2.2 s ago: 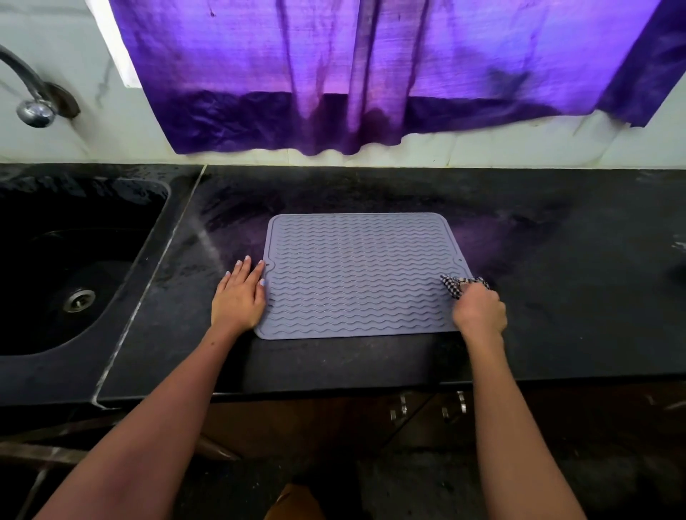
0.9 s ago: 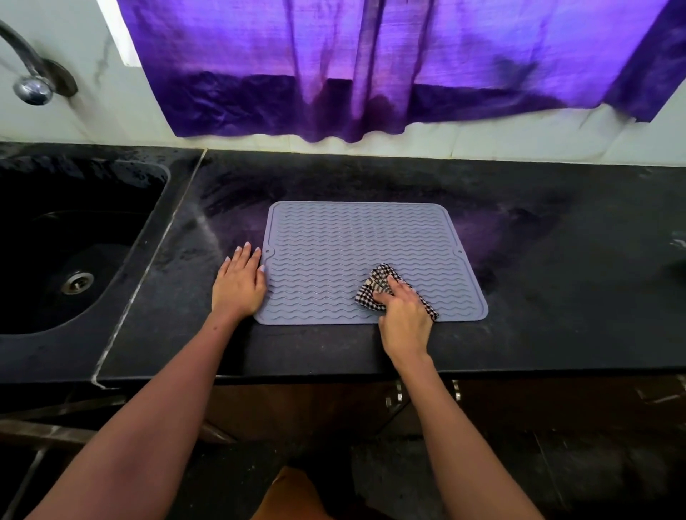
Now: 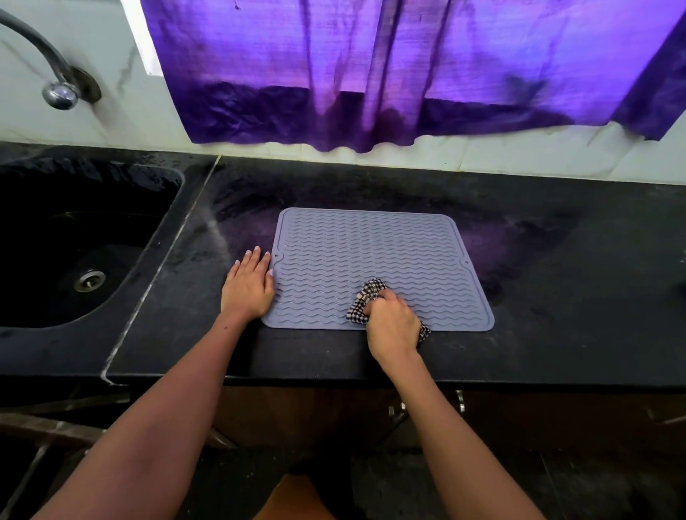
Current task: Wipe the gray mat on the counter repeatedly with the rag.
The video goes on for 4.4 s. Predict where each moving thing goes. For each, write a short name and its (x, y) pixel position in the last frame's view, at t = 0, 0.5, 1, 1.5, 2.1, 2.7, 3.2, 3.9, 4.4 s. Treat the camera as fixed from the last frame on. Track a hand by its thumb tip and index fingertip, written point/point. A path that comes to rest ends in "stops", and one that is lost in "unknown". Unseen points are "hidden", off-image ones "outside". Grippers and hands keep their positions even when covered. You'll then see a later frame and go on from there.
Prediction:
black and white checkered rag: (372, 302) (341, 304) (306, 297) (295, 302) (284, 290) (285, 266) (284, 253) (287, 240) (293, 231)
right hand: (378, 312)/(370, 304) (340, 328)/(329, 297) (313, 312)/(308, 286) (288, 359)/(285, 330) (275, 351)/(274, 312) (289, 292)/(280, 265) (296, 264)/(282, 241) (287, 254)/(287, 246) (278, 254)/(288, 226)

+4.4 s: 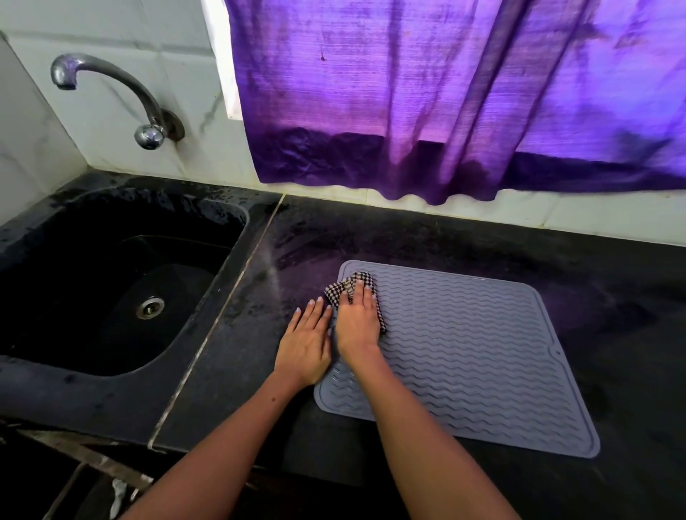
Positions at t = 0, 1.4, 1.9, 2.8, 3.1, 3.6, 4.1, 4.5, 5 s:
black and white checkered rag: (355, 293) (378, 250) (391, 273) (413, 279) (433, 283) (450, 284) (479, 274) (482, 285) (513, 280)
right hand: (336, 317)/(349, 285) (385, 269)/(381, 249) (390, 289)/(385, 266) (425, 296)/(411, 280) (433, 271)/(423, 264) (454, 304)/(444, 273) (484, 284)/(476, 266) (488, 304)/(476, 277) (532, 292)/(524, 283)

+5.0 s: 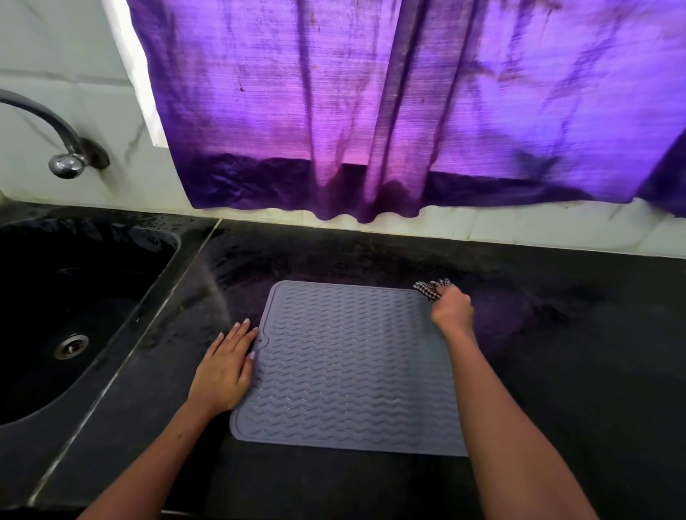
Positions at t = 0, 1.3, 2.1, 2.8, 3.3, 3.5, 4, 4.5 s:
black and white checkered rag: (433, 289) (442, 334) (407, 344) (350, 344) (348, 342) (327, 336) (314, 347) (290, 350)
right hand: (449, 300)/(444, 292) (441, 356)/(439, 322) (405, 359)/(404, 331) (348, 364)/(349, 328) (347, 360)/(346, 338) (325, 358)/(331, 325) (311, 367)/(310, 344) (280, 367)/(285, 338)

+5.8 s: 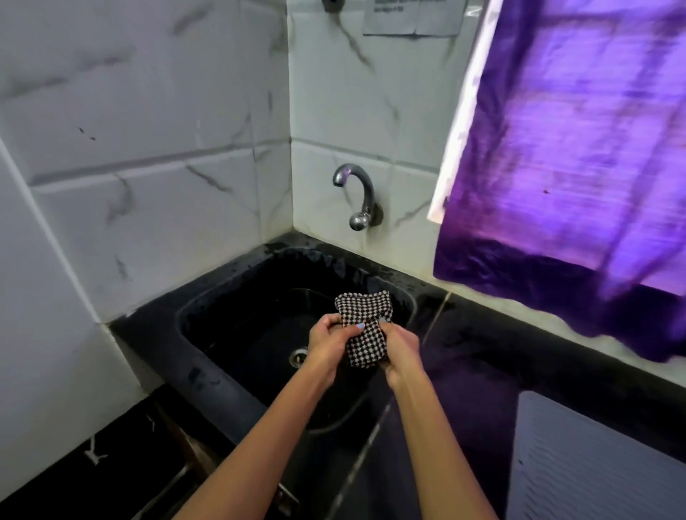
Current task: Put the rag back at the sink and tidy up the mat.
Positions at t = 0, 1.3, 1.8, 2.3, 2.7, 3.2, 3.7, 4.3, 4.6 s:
black and white checkered rag: (363, 326) (297, 237) (296, 235) (295, 237) (293, 231) (297, 239) stops
gray ribbed silicone mat: (595, 472) (595, 472) (595, 472) (595, 472) (595, 472) (595, 472) (595, 472) outside outside
left hand: (362, 330)/(353, 320) (296, 232)/(287, 223) (293, 240)/(294, 235) (293, 238)/(291, 229) (300, 234)/(296, 220) (369, 257)/(366, 242) (546, 394)/(528, 377) (557, 471)/(520, 457) (564, 484)/(526, 465)
right hand: (376, 324)/(372, 323) (299, 233)/(299, 223) (298, 232)/(299, 222) (296, 241)/(298, 230) (309, 235)/(311, 225) (407, 263)/(409, 258) (666, 418)/(663, 405) outside outside

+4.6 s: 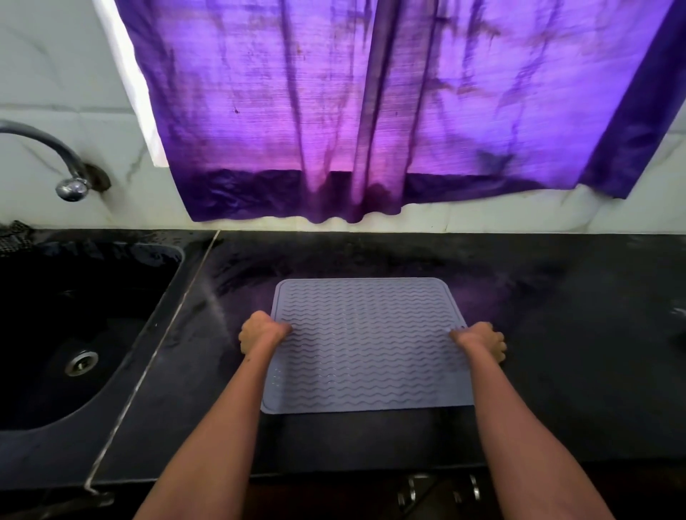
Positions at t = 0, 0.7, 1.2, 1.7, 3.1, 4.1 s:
gray ribbed silicone mat: (370, 342) (369, 345) (343, 305) (276, 315) (245, 331) (241, 328)
left hand: (292, 328)/(271, 331) (282, 302)/(281, 316) (228, 287)/(232, 299) (163, 335)/(171, 346) (189, 344)/(184, 344) (253, 372)/(252, 380)
right hand: (450, 330)/(483, 333) (462, 306)/(463, 303) (421, 246)/(420, 238) (300, 212)/(291, 210) (246, 227)/(238, 225) (273, 259)/(283, 255)

